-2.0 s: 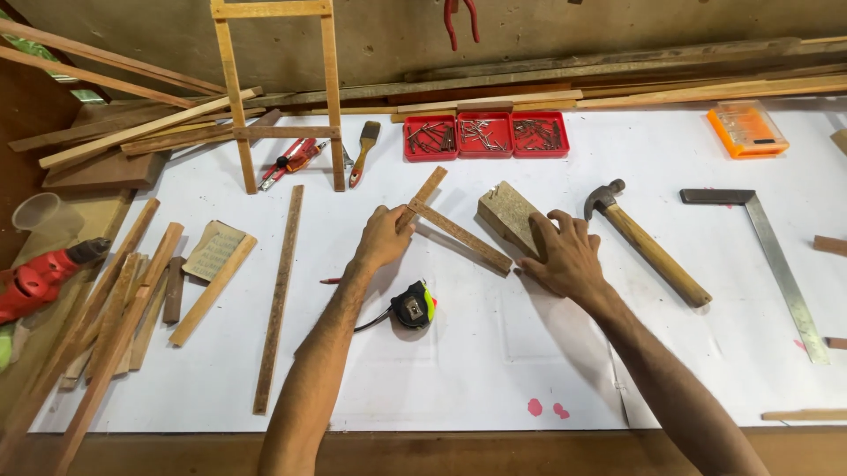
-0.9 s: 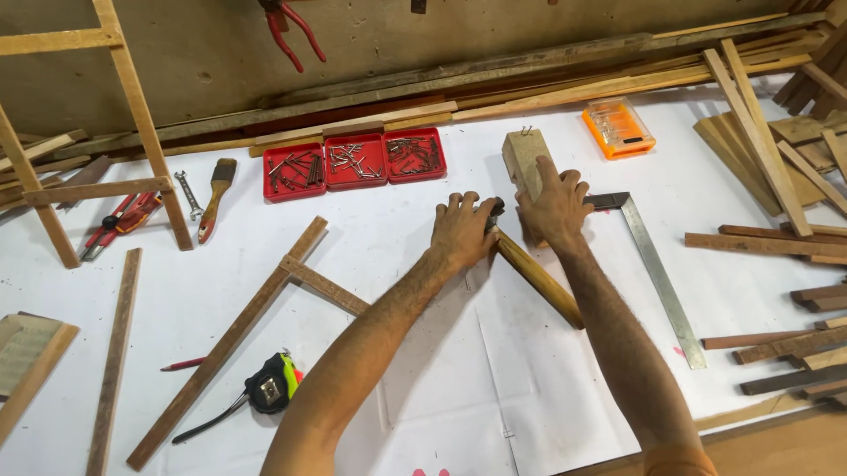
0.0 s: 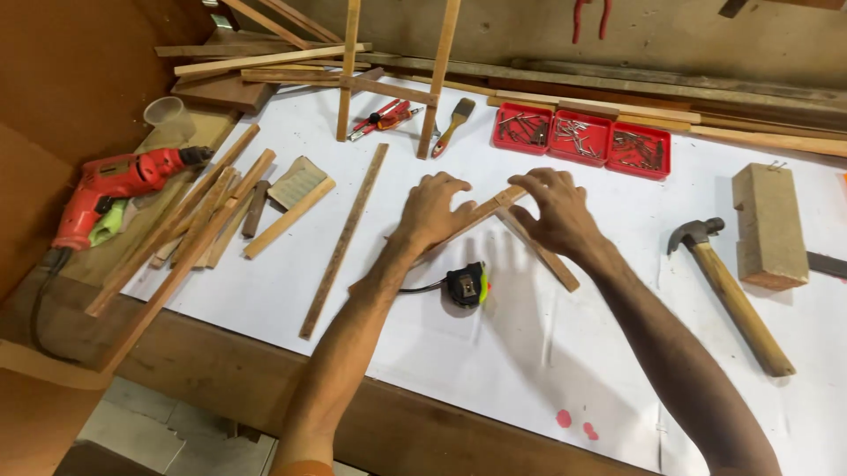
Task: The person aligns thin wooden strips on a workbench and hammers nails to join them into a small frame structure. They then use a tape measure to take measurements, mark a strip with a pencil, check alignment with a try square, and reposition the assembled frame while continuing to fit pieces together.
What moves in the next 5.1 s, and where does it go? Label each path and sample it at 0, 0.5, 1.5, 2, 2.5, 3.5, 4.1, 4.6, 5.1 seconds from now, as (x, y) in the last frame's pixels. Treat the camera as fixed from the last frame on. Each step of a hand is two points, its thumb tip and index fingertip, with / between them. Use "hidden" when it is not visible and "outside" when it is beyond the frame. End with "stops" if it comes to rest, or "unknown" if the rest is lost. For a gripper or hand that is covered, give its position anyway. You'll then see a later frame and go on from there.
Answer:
long thin wooden strip: (345, 238) (345, 238) (322, 222) (378, 232) (525, 297) (547, 310) stops
black and neon yellow tape measure: (466, 286) (466, 286) (466, 286) (469, 288) (691, 280) (499, 209) (432, 191) (452, 201) (464, 191)
left hand: (472, 206)/(469, 189) (359, 203)/(336, 186) (347, 200)/(342, 192) (408, 218)/(407, 204) (570, 290)/(573, 272) (524, 241)/(512, 174) (456, 199)/(445, 176) (469, 215)/(463, 178) (483, 207)/(476, 177)
right hand: (512, 215)/(511, 185) (387, 230)/(389, 217) (403, 182)/(408, 182) (465, 318)/(475, 270) (659, 299)/(694, 269) (514, 246)/(515, 181) (504, 223)/(509, 231) (494, 231)/(499, 238) (484, 193)/(484, 187)

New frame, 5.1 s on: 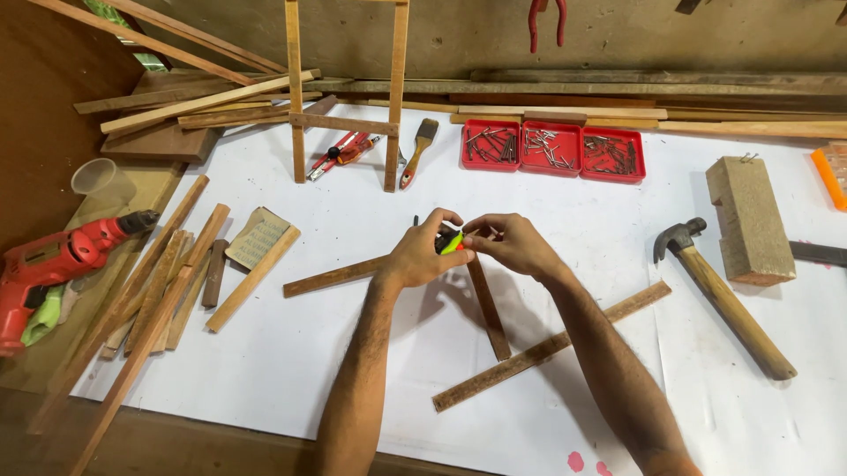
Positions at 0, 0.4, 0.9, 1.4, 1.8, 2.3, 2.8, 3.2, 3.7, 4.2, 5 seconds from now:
black and neon yellow tape measure: (447, 241) (432, 244) (434, 258) (429, 250) (419, 247) (413, 249) (415, 262) (416, 264) (419, 264) (420, 237) (481, 308)
red pencil: hidden hidden (541, 218) (539, 212) (531, 204) (519, 209) (516, 208) (517, 209) (518, 213) (520, 208) (627, 274)
left hand: (472, 261)/(458, 225) (454, 256)/(448, 236) (451, 255)/(444, 260) (445, 247)/(441, 248) (434, 238)/(433, 239) (426, 238)/(423, 242) (431, 241)/(422, 241) (435, 241)/(427, 242) (440, 242)/(427, 244) (440, 219)/(427, 217) (513, 283)/(502, 291)
right hand: (469, 242)/(467, 234) (506, 219)/(505, 224) (517, 233)/(526, 242) (514, 222)/(522, 229) (506, 214)/(511, 220) (495, 218)/(499, 226) (492, 219)/(495, 220) (493, 218)/(495, 219) (494, 223)/(498, 224) (494, 208)/(496, 210) (598, 281)/(598, 268)

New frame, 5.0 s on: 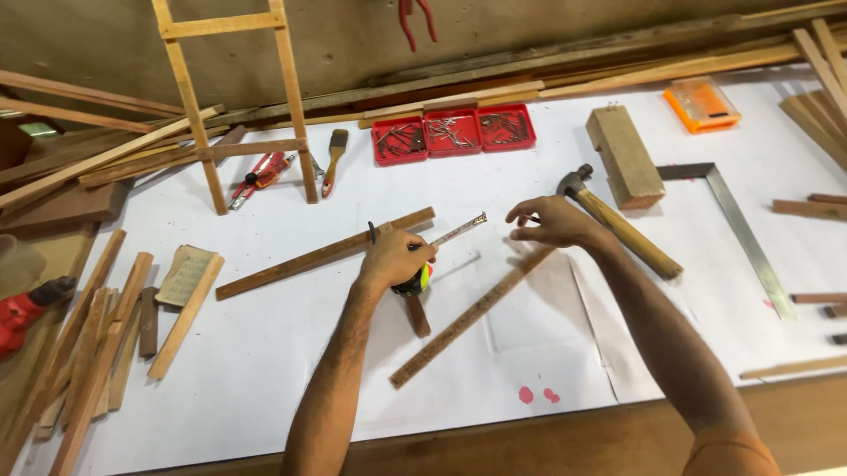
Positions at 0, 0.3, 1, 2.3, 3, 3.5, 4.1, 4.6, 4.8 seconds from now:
long thin wooden strip: (476, 311) (476, 312) (446, 261) (456, 253) stops
black and neon yellow tape measure: (413, 278) (435, 288) (458, 275) (489, 249) (483, 258) (481, 261) (481, 262) stops
left hand: (435, 249)/(430, 259) (461, 258)/(454, 270) (479, 246)/(475, 257) (515, 226)/(503, 234) (501, 236)/(488, 239) (493, 241)/(484, 245) stops
right hand: (509, 231)/(509, 221) (554, 258)/(546, 246) (542, 227)/(536, 209) (554, 208)/(554, 208) (551, 211)/(554, 215) (553, 213)/(555, 213) (557, 219)/(559, 217) stops

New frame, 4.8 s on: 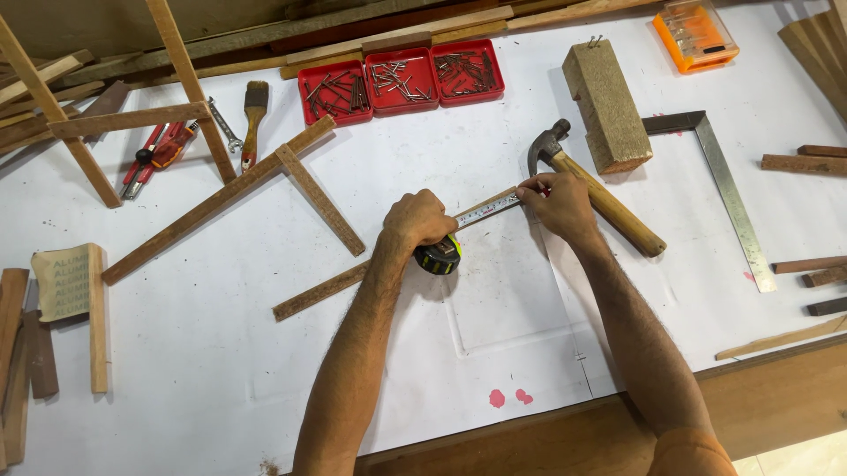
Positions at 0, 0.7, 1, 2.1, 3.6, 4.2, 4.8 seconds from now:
red pencil: hidden hidden hidden (465, 166) (467, 182) (470, 175) (498, 191)
right hand: (518, 193)/(522, 191) (512, 194)/(515, 194) (511, 190)/(515, 189) (469, 173)/(451, 158) (456, 185)/(461, 193) (461, 173)/(462, 186) (500, 223)/(494, 211)

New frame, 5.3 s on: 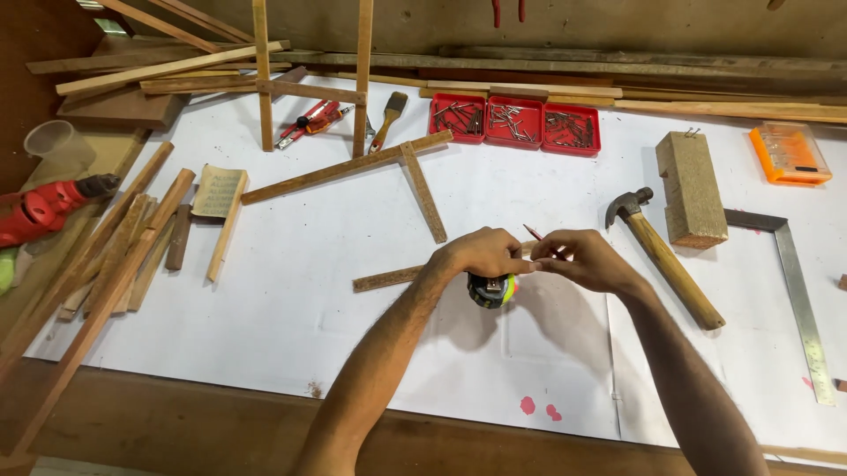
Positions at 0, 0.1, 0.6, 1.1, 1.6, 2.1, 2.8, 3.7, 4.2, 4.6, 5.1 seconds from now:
black and neon yellow tape measure: (491, 288) (460, 289) (335, 272) (315, 258) (329, 245) stops
red pencil: (540, 239) (506, 234) (401, 231) (408, 234) (526, 248) (759, 269) outside outside outside outside outside
metal try square: (799, 288) (799, 288) (799, 288) (799, 288) (799, 288) (799, 288) (799, 288) (752, 261) (764, 257) (790, 263) (753, 250)
left hand: (534, 272)/(512, 270) (502, 273)/(478, 268) (370, 253)/(349, 244) (355, 244)/(342, 231) (493, 255)/(487, 244) (691, 278)/(678, 265) (790, 303)/(786, 290) (791, 301)/(797, 266) (786, 300)/(799, 267) (797, 306)/(802, 270) (752, 305)/(742, 298)
right hand: (537, 267)/(537, 260) (505, 264)/(495, 251) (395, 256)/(388, 235) (398, 255)/(396, 236) (510, 280)/(515, 249) (732, 303)/(741, 291) (813, 294)/(838, 286) (797, 291)/(831, 287) (822, 285)/outside (846, 274)/outside (798, 282)/(819, 288)

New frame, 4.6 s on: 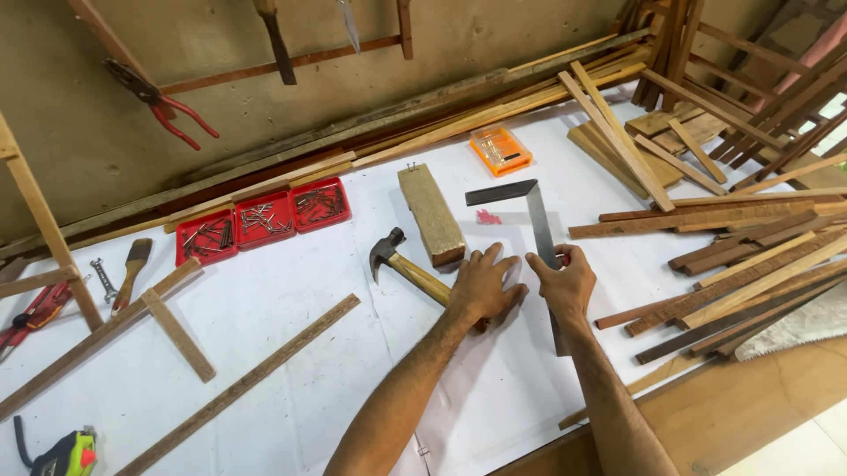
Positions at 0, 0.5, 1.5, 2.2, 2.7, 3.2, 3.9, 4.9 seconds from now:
long thin wooden strip: (236, 389) (236, 389) (236, 389) (233, 373) (232, 373) (234, 374) (233, 373) (222, 375)
red pencil: (564, 259) (519, 282) (340, 318) (309, 290) (309, 287) (310, 285) (311, 285) (306, 313)
metal try square: (544, 242) (495, 261) (332, 372) (323, 383) (326, 373) (323, 374) (327, 371) (337, 381)
left hand: (524, 291)/(517, 259) (470, 318)/(466, 313) (264, 346)/(257, 320) (261, 345)/(258, 322) (267, 334)/(268, 311) (279, 341)/(271, 312) (279, 340)/(275, 316) (277, 343)/(272, 337)
right hand: (529, 255)/(550, 258) (482, 287)/(502, 282) (326, 345)/(332, 331) (307, 324)/(308, 307) (307, 319)/(308, 304) (308, 319)/(309, 302) (310, 318)/(310, 301) (304, 309)/(306, 308)

